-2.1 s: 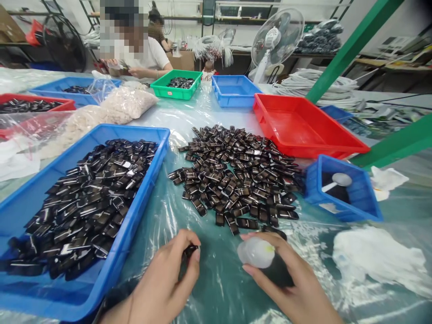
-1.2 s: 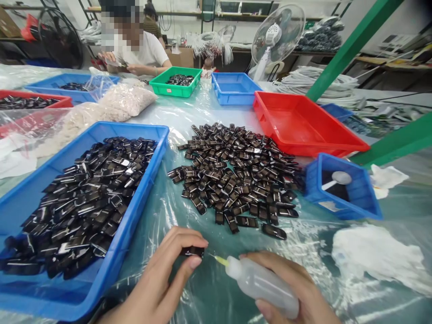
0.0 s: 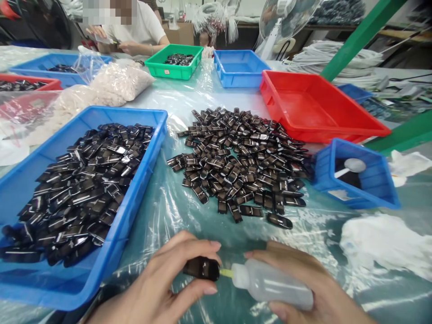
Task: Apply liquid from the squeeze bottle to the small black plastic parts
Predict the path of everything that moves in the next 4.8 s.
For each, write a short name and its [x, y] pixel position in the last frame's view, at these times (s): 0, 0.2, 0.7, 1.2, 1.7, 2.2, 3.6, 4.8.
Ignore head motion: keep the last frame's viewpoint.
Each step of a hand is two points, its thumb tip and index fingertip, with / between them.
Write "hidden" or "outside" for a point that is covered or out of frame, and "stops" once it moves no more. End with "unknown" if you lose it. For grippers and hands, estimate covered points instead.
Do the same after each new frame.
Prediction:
translucent squeeze bottle with yellow nozzle: [271, 283] [271, 282] [270, 280] [272, 277] [272, 276] [275, 261] [263, 231] [263, 231]
small black plastic part: [203, 268] [202, 267] [204, 261] [205, 252] [205, 254] [187, 225] [204, 260] hidden
left hand: [211, 284]/[222, 248] [213, 282]/[224, 247] [212, 272]/[221, 246] [200, 253]/[217, 237] [200, 258]/[216, 244] [187, 229]/[197, 218] [196, 243]/[199, 281] [132, 221]/[145, 179]
right hand: [261, 302]/[250, 258] [260, 304]/[249, 259] [258, 297]/[250, 253] [259, 292]/[250, 251] [263, 291]/[252, 253] [269, 269]/[260, 240] [219, 263]/[221, 264] [304, 260]/[346, 229]

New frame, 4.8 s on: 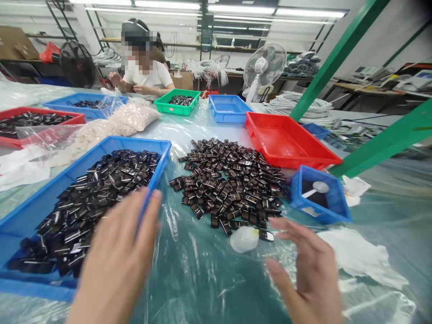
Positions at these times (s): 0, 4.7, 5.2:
translucent squeeze bottle with yellow nozzle: [245, 238] hidden [262, 243]
small black plastic part: [197, 211] [195, 266] [187, 250]
left hand: [145, 226]/[158, 193] [194, 278]/[209, 259] [188, 256]/[198, 243]

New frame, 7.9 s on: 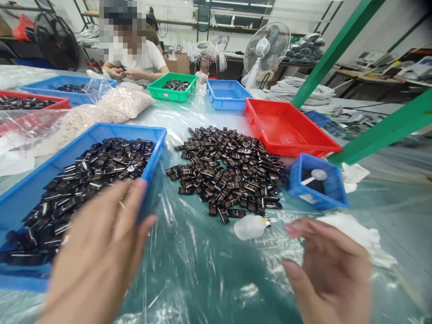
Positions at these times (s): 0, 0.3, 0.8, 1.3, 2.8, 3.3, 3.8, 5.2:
translucent squeeze bottle with yellow nozzle: [250, 227] [249, 229] [248, 235] [244, 250] [245, 262] [242, 259] [241, 261] [239, 262]
small black plastic part: hidden hidden [205, 229] [192, 245] [195, 250] [194, 255] [194, 255] [193, 261]
left hand: [155, 230]/[166, 195] [216, 223]/[216, 208] [206, 232]/[205, 237] [200, 242]/[195, 259] [196, 257]/[208, 244] [196, 262]/[210, 250] [196, 263]/[209, 246] [198, 269]/[205, 256]
right hand: [280, 252]/[302, 226] [242, 235]/[242, 218] [242, 242]/[240, 223] [238, 258]/[233, 230] [235, 277]/[230, 244] [235, 280]/[228, 247] [236, 281]/[227, 247] [236, 286]/[226, 250]

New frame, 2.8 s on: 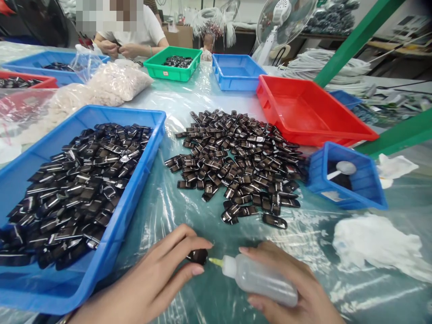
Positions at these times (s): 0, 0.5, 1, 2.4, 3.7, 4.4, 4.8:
translucent squeeze bottle with yellow nozzle: [260, 277] [257, 277] [256, 278] [254, 282] [262, 234] stops
small black plastic part: [198, 257] [198, 263] [197, 263] [195, 271] [179, 229] [186, 278] [185, 282]
left hand: [199, 265]/[214, 250] [200, 272]/[216, 258] [200, 273]/[216, 253] [202, 283]/[210, 264] [174, 222]/[193, 237] [180, 276]/[211, 275] [180, 275]/[211, 285]
right hand: [246, 290]/[241, 253] [247, 297]/[239, 257] [247, 296]/[237, 256] [247, 303]/[236, 261] [265, 248]/[282, 228] [212, 254]/[201, 260] [222, 267]/[199, 264]

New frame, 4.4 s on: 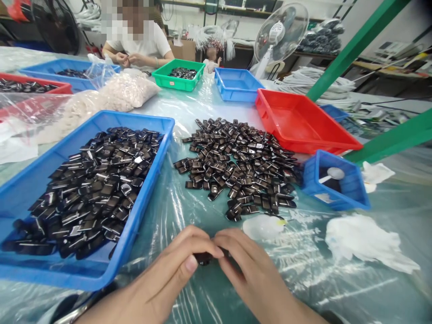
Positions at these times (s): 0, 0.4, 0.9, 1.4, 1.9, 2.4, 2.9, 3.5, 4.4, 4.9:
translucent squeeze bottle with yellow nozzle: [263, 226] [263, 226] [263, 226] [263, 226] [263, 226] [263, 226] [263, 226] [262, 233] [264, 255] [266, 260]
small black plastic part: [203, 258] [202, 263] [198, 242] [194, 253] [200, 264] [202, 283] hidden hidden hidden hidden
small black plastic part: hidden hidden hidden hidden hidden hidden hidden hidden [205, 232] [197, 249]
left hand: [198, 256]/[224, 257] [198, 256]/[223, 267] [199, 231]/[210, 247] [201, 254]/[204, 271] [192, 267]/[208, 287] [187, 268]/[208, 292] [135, 204]/[115, 155] [208, 204]/[214, 194] [201, 235]/[210, 236] [208, 244]/[193, 262]
right hand: [221, 245]/[210, 250] [229, 255]/[210, 253] [230, 259]/[218, 262] [231, 260]/[218, 259] [213, 273]/[220, 269] [208, 297]/[214, 273] [297, 259]/[345, 236] [253, 238]/[254, 223] [255, 267]/[251, 233] [254, 271]/[248, 235]

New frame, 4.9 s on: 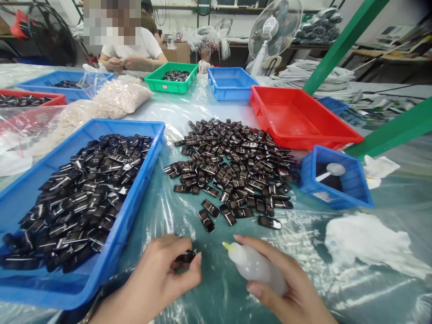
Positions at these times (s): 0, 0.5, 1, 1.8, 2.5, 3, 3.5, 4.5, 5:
translucent squeeze bottle with yellow nozzle: [257, 268] [254, 269] [252, 271] [250, 273] [250, 276] [251, 274] stops
small black plastic part: [186, 257] [190, 249] [191, 254] [195, 259] [194, 269] [196, 268] [192, 259] [192, 264] [192, 263]
left hand: [197, 252]/[181, 273] [187, 255]/[197, 255] [189, 256]/[199, 258] [191, 265]/[206, 247] [196, 278]/[206, 259] [191, 284]/[206, 253] [189, 262]/[198, 260] [188, 251]/[204, 259] [190, 253]/[203, 262]
right hand: [243, 281]/[237, 242] [239, 281]/[241, 247] [236, 285]/[238, 249] [234, 291]/[234, 253] [234, 305]/[234, 256] [234, 298]/[234, 254] [233, 283]/[235, 253] [237, 297]/[233, 254] [236, 295]/[234, 253]

